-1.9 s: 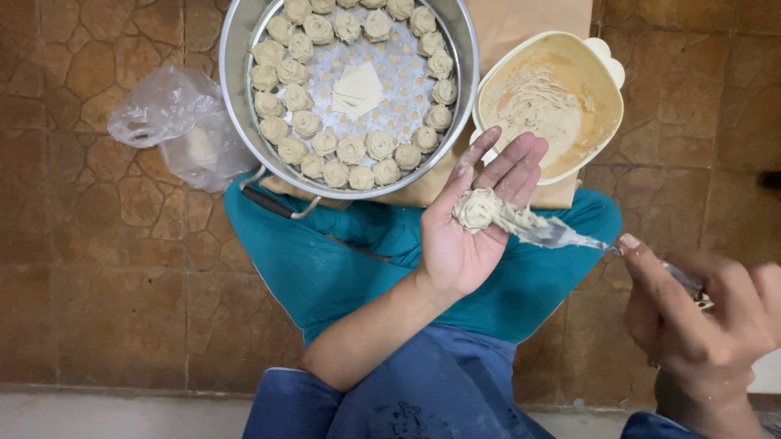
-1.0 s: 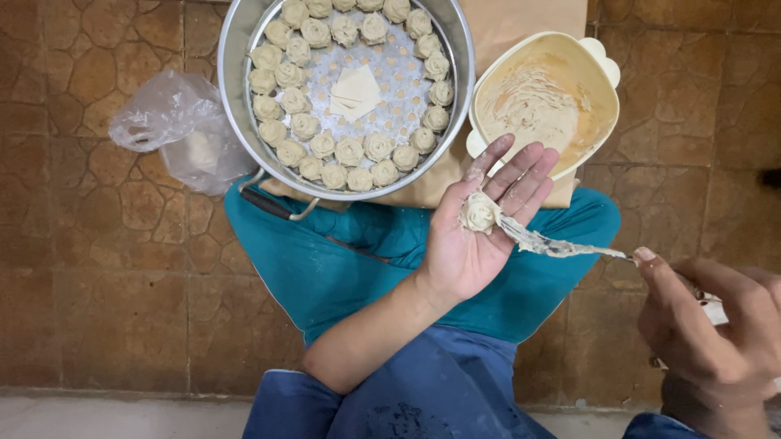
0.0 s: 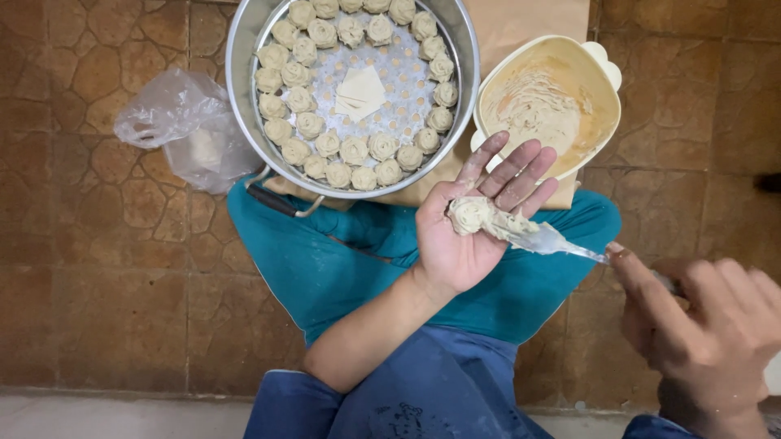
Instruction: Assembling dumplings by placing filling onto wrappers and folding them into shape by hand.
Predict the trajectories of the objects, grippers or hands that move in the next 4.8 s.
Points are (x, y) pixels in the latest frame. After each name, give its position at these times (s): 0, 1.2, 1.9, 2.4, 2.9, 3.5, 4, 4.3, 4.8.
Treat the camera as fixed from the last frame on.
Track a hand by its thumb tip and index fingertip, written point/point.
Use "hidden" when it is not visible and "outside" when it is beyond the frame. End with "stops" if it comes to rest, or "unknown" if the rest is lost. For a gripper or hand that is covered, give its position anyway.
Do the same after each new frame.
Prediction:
metal fork: (583, 252) (549, 281) (569, 269) (609, 219) (584, 133) (565, 126) (551, 127) (555, 127) (590, 131)
rose-shaped dumpling: (469, 215) (436, 239) (432, 240) (418, 231) (448, 209) (467, 191) stops
left hand: (471, 182)/(504, 140) (431, 199)/(453, 168) (402, 189)/(454, 167) (399, 189)/(439, 171) (437, 171)/(475, 162) (462, 154)/(500, 147) (462, 155)/(500, 149) (461, 153)/(499, 149) (455, 153)/(496, 148)
right hand: (644, 275)/(607, 254) (592, 291)/(573, 286) (612, 290)/(602, 283) (643, 241)/(631, 240) (609, 132)/(616, 153) (585, 127)/(584, 129) (567, 128)/(570, 133) (571, 125)/(574, 127) (614, 138)/(617, 147)

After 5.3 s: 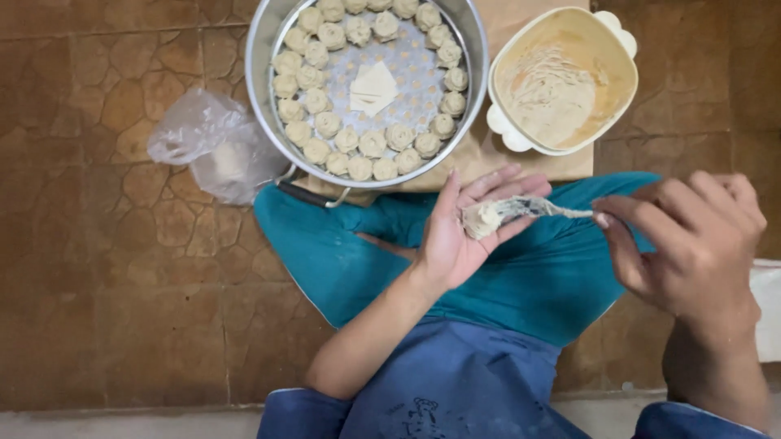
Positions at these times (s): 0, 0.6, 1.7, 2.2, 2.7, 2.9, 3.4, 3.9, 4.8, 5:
metal fork: (574, 213) (545, 250) (557, 236) (557, 237) (566, 241) (563, 238) (566, 236) (557, 232) (563, 239) (559, 239)
rose-shaped dumpling: (480, 221) (458, 257) (457, 252) (453, 247) (442, 240) (436, 245) (446, 243) stops
left hand: (458, 168)/(521, 169) (419, 200)/(509, 202) (424, 195)/(502, 191) (422, 197)/(478, 174) (409, 195)/(457, 165) (414, 198)/(456, 163) (435, 199)/(466, 171) (438, 202)/(477, 168) (434, 195)/(464, 157) (433, 202)/(467, 156)
right hand: (598, 198)/(599, 209) (579, 239)/(571, 255) (607, 233)/(566, 229) (601, 230)/(575, 232) (617, 238)/(587, 236) (600, 226)/(582, 233) (626, 232)/(586, 229) (593, 222)/(576, 227) (605, 235)/(583, 234) (597, 235)/(576, 231)

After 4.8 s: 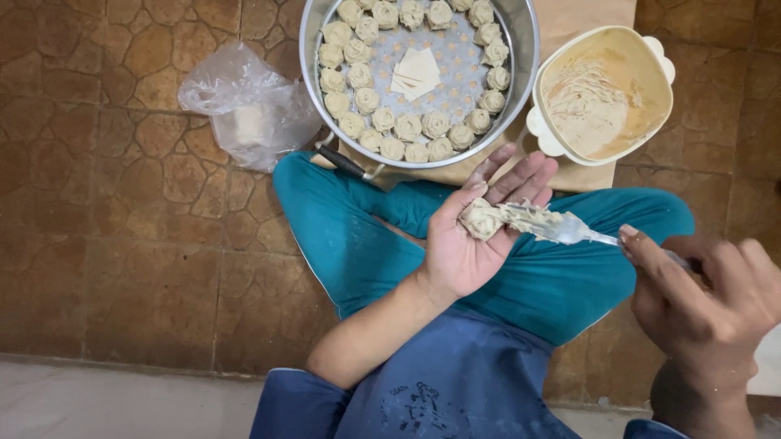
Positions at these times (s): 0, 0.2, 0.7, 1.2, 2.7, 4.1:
metal fork: (600, 238) (596, 238) (592, 243) (585, 239) (596, 238) (586, 254)
left hand: (481, 180)/(513, 148) (479, 186)/(516, 148) (479, 188)/(507, 153) (478, 180)/(518, 153) (478, 175)/(508, 145) (457, 177)/(501, 151)
right hand: (644, 238)/(622, 235) (635, 237)/(615, 232) (636, 245)/(611, 241) (627, 240)/(604, 232) (637, 243)/(619, 235) (621, 251)/(613, 251)

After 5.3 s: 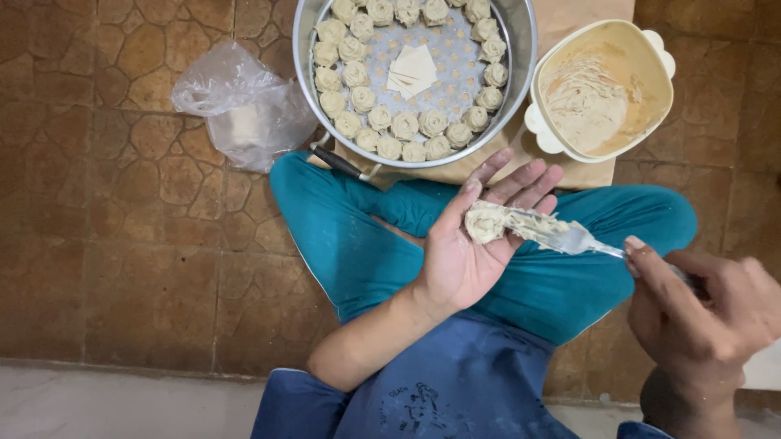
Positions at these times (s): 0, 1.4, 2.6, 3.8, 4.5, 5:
metal fork: (603, 249) (644, 103) (605, 103) (589, 108) (596, 117) (637, 114)
rose-shaped dumpling: (484, 222) (472, 196) (475, 193) (506, 169) stops
left hand: (476, 181)/(510, 155) (457, 160)/(493, 143) (460, 158)/(493, 147) (501, 131)/(531, 133) stops
right hand: (643, 246)/(630, 245) (668, 106)/(670, 122) (624, 97)/(624, 106) (603, 107)/(607, 108) (614, 113)/(617, 117) (663, 119)/(665, 120)

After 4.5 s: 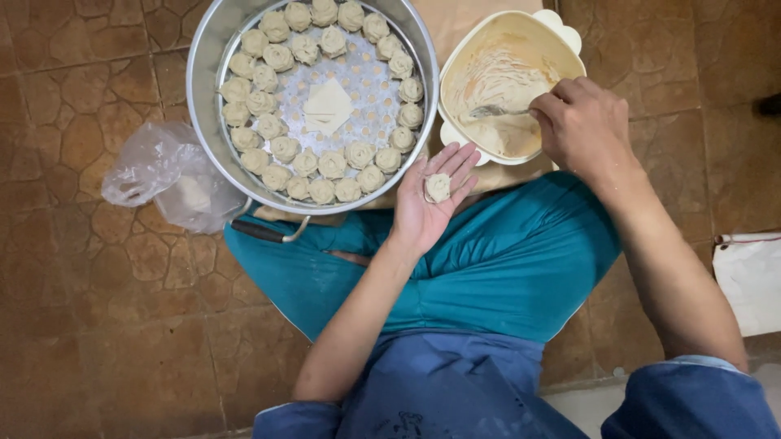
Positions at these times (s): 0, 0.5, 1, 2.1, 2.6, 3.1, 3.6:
metal fork: (520, 112) (557, 103) (522, 225) (470, 296) (479, 281) (501, 264) (512, 258)
rose-shaped dumpling: (437, 188) (434, 191) (426, 230) (411, 267) (414, 273) (404, 278) (399, 274)
left hand: (423, 156)/(458, 143) (414, 157)/(457, 145) (398, 190)/(453, 172) (350, 230)/(442, 204) (351, 231)/(454, 205) (345, 236)/(438, 209) (348, 228)/(425, 197)
right hand: (536, 105)/(541, 108) (582, 104)/(586, 103) (552, 209)/(548, 216) (525, 335)/(505, 295) (548, 314)/(504, 272) (567, 284)/(520, 257) (573, 272)/(534, 252)

